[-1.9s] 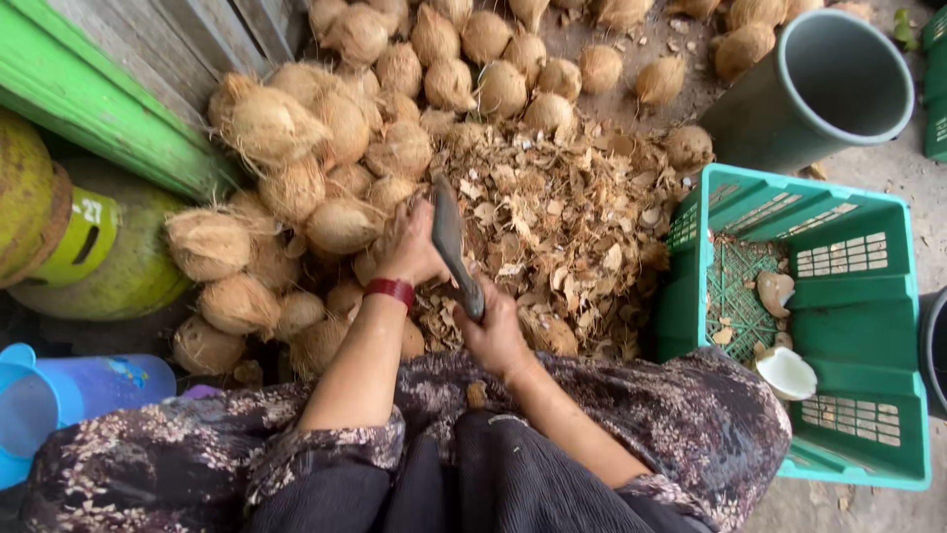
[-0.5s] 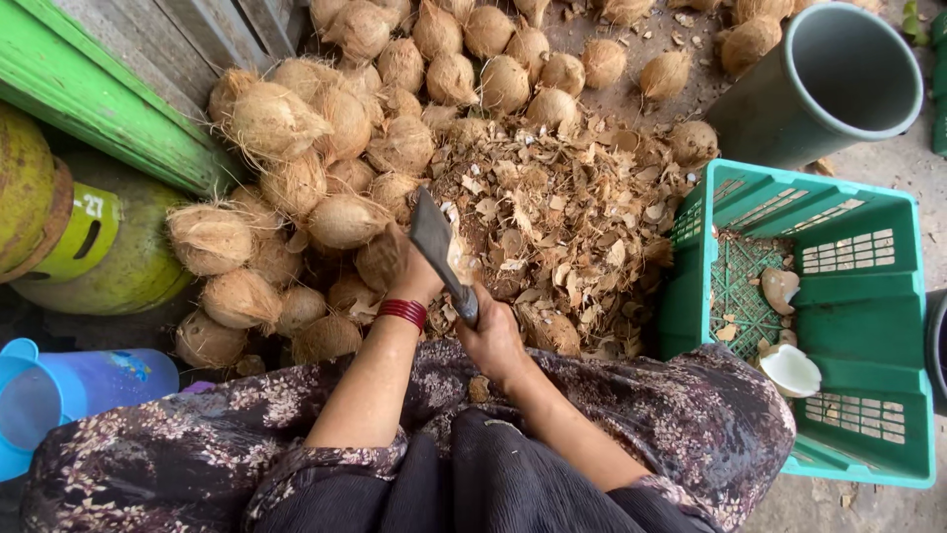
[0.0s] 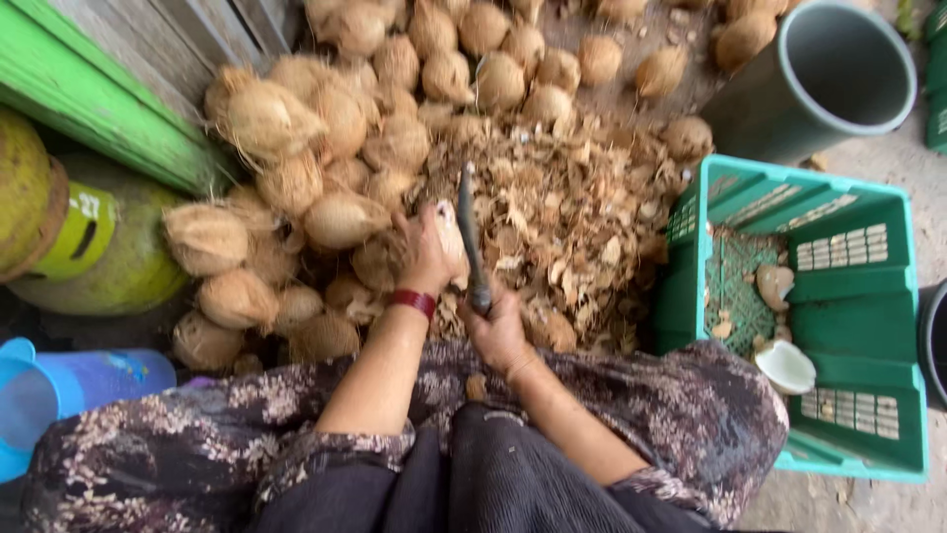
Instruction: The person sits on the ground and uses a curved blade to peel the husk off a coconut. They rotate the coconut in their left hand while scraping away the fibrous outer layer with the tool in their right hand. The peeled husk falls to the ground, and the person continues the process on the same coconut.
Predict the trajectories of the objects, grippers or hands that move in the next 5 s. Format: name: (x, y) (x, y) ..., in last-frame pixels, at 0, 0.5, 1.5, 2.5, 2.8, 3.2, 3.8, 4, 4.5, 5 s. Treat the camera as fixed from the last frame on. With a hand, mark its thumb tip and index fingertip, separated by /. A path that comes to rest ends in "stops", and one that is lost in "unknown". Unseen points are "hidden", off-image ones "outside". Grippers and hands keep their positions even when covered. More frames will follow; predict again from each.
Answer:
pale partly peeled coconut: (445, 243) (426, 250) (431, 249) (426, 245) (432, 248) (427, 246) (444, 250) (451, 248) (425, 239) (430, 248)
machete with wooden handle: (475, 266) (474, 287) (468, 284) (465, 279) (493, 273) (503, 277) (483, 281) (490, 264) (492, 278) (475, 271)
left hand: (456, 270)/(432, 209) (450, 284)/(412, 235) (450, 278)/(421, 217) (455, 279)/(418, 220) (451, 271)/(425, 218) (444, 287)/(434, 222) (462, 286)/(446, 223) (451, 264)/(447, 212) (448, 256)/(413, 208) (450, 282)/(432, 221)
right hand: (467, 313)/(466, 305) (469, 340)/(473, 331) (458, 321)/(465, 313) (457, 327)/(461, 314) (478, 320)/(487, 317) (482, 319)/(486, 315) (472, 323)/(472, 317) (482, 312)/(483, 298) (484, 324)/(483, 309) (468, 318)/(471, 312)

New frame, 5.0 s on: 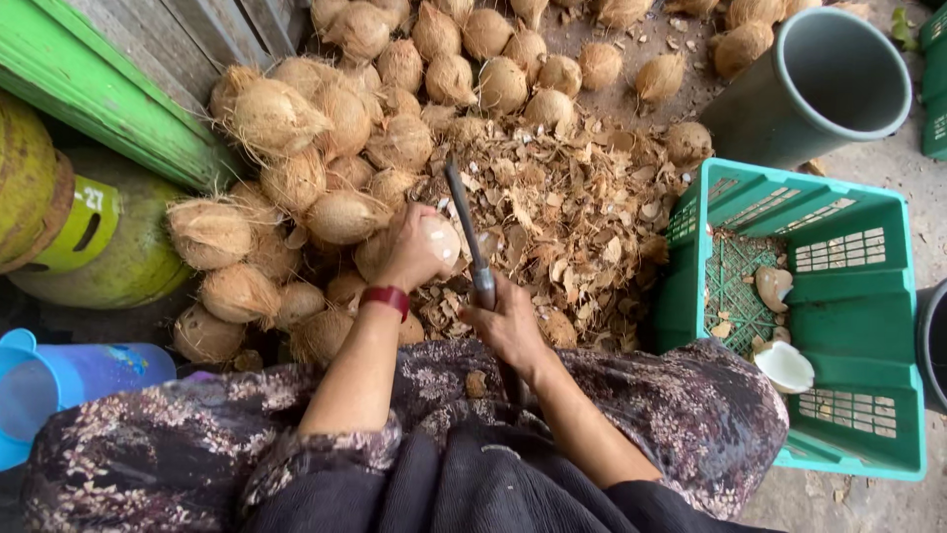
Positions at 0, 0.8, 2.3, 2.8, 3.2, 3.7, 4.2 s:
pale partly peeled coconut: (434, 241) (432, 244) (427, 242) (443, 251) (444, 238) (453, 235) (426, 243)
machete with wooden handle: (478, 264) (485, 268) (479, 274) (495, 273) (475, 262) (485, 261) (479, 278)
left hand: (453, 275)/(436, 214) (448, 275)/(425, 215) (436, 281)/(426, 222) (454, 282)/(439, 218) (464, 273)/(440, 208) (467, 270)/(443, 204) (451, 261)/(416, 212)

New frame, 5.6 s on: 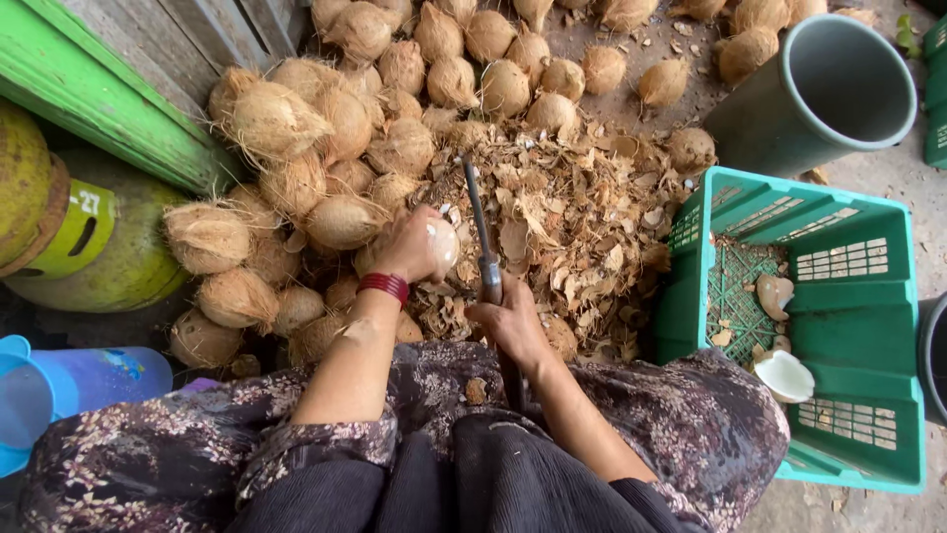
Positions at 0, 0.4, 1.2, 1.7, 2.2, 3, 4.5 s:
machete with wooden handle: (487, 261) (476, 267) (480, 283) (483, 275) (489, 258) (461, 260) (468, 273)
left hand: (442, 277)/(435, 215) (447, 282)/(437, 218) (453, 281)/(416, 227) (449, 275)/(429, 214) (459, 261)/(416, 209) (457, 266)/(425, 214) (448, 269)/(424, 220)
right hand: (478, 307)/(486, 303) (463, 317)/(469, 312) (473, 328)/(476, 324) (463, 317)/(470, 309) (476, 296)/(485, 297) (467, 311)/(473, 304) (464, 320)/(465, 308)

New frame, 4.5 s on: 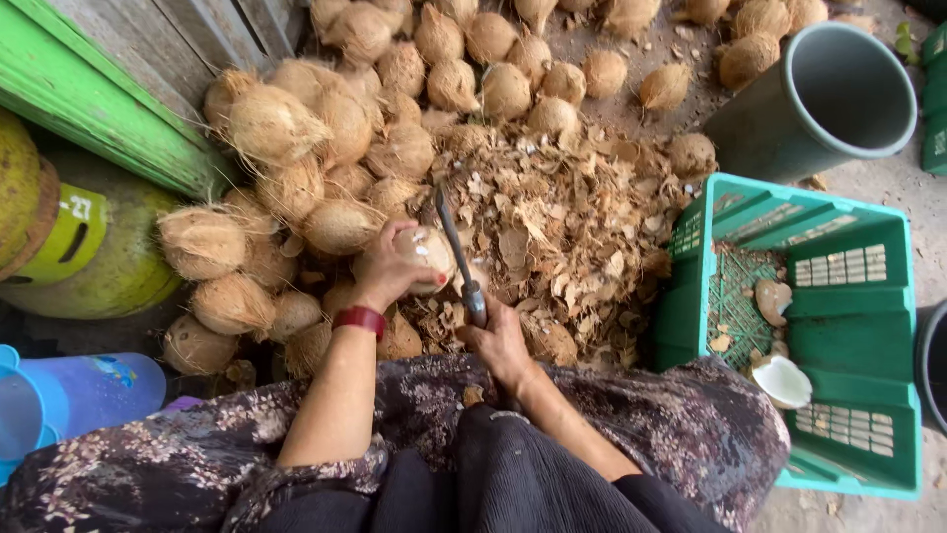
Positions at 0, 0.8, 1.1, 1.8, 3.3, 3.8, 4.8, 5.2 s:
left hand: (445, 274)/(421, 224) (443, 278)/(420, 224) (443, 284)/(415, 222) (425, 258)/(383, 235) (444, 283)/(413, 231) (447, 281)/(411, 225) (441, 281)/(406, 228) (436, 287)/(423, 227)
right hand: (462, 327)/(463, 314) (467, 330)/(473, 322) (439, 336)/(454, 332) (458, 337)/(466, 332) (460, 321)/(465, 314) (454, 329)/(459, 321) (458, 332)/(460, 324) (466, 332)/(471, 326)

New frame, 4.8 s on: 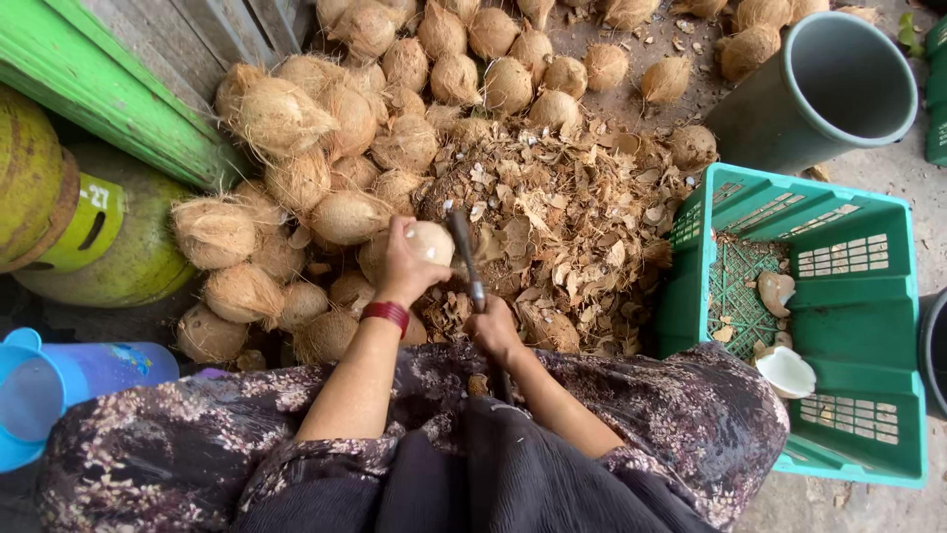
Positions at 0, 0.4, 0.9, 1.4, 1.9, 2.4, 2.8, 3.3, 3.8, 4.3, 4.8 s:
pale partly peeled coconut: (428, 246) (436, 244) (433, 256) (428, 252) (426, 243) (453, 251) (441, 261) (438, 256) (438, 252) (428, 245) (437, 250)
machete with wooden handle: (473, 277) (482, 269) (469, 274) (474, 281) (483, 281) (484, 266) (475, 280) (487, 285) (495, 279) (485, 283) (471, 274)
left hand: (452, 273)/(418, 221) (447, 279)/(435, 221) (452, 268)/(430, 222) (443, 290)/(428, 231) (445, 276)/(413, 215) (468, 285)/(452, 223) (437, 277)/(437, 224) (450, 290)/(443, 234) (446, 281)/(435, 224) (448, 280)/(414, 220) (457, 281)/(422, 225)
right hand: (468, 323)/(470, 315) (476, 323)/(480, 317) (460, 325)/(470, 315) (467, 331)/(472, 325) (475, 332)/(480, 328) (481, 312)/(484, 308) (472, 330)/(478, 318) (473, 331)/(481, 331) (475, 325)/(485, 320) (483, 334)/(490, 324) (471, 327)/(479, 321)

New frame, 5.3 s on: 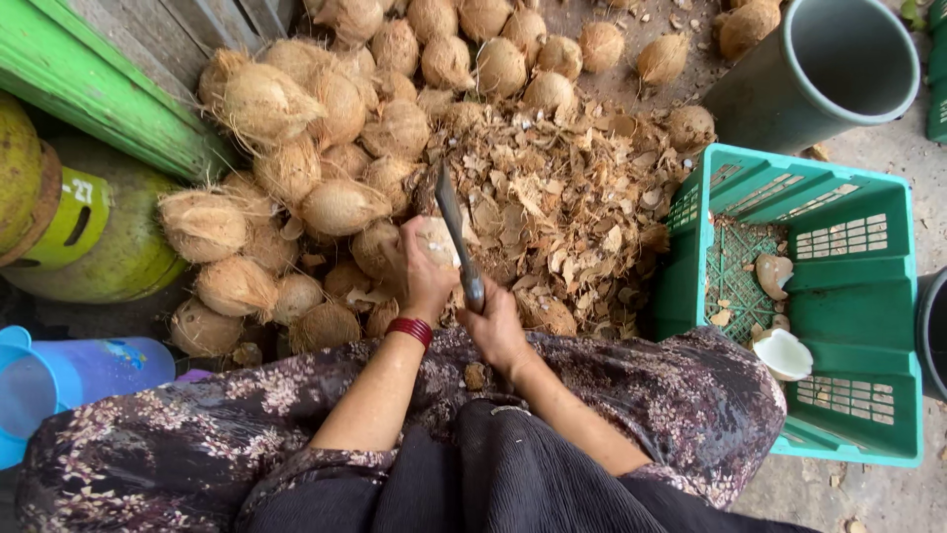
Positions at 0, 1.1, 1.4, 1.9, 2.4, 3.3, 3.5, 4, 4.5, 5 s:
pale partly peeled coconut: (432, 244) (419, 235) (426, 242) (411, 242) (425, 238) (441, 239) (438, 239) (432, 242) stops
machete with wooden handle: (463, 261) (450, 263) (449, 266) (477, 271) (476, 266) (456, 263) (498, 258) (479, 256) (454, 263) (471, 275)
left hand: (466, 259)/(426, 222) (451, 265)/(413, 216) (450, 249)/(418, 204) (438, 276)/(402, 209) (435, 270)/(417, 208) (449, 259)/(437, 220) (447, 282)/(433, 212) (446, 276)/(422, 209) (434, 245)/(420, 205) (457, 269)/(433, 208)
right hand: (467, 315)/(466, 302) (466, 314)/(461, 305) (466, 315)/(463, 310) (465, 320)/(474, 309) (469, 313)/(473, 309) (475, 316)/(470, 304) (486, 303)/(491, 300) (468, 301)/(479, 297) (455, 328)/(459, 317) (462, 323)/(472, 312)

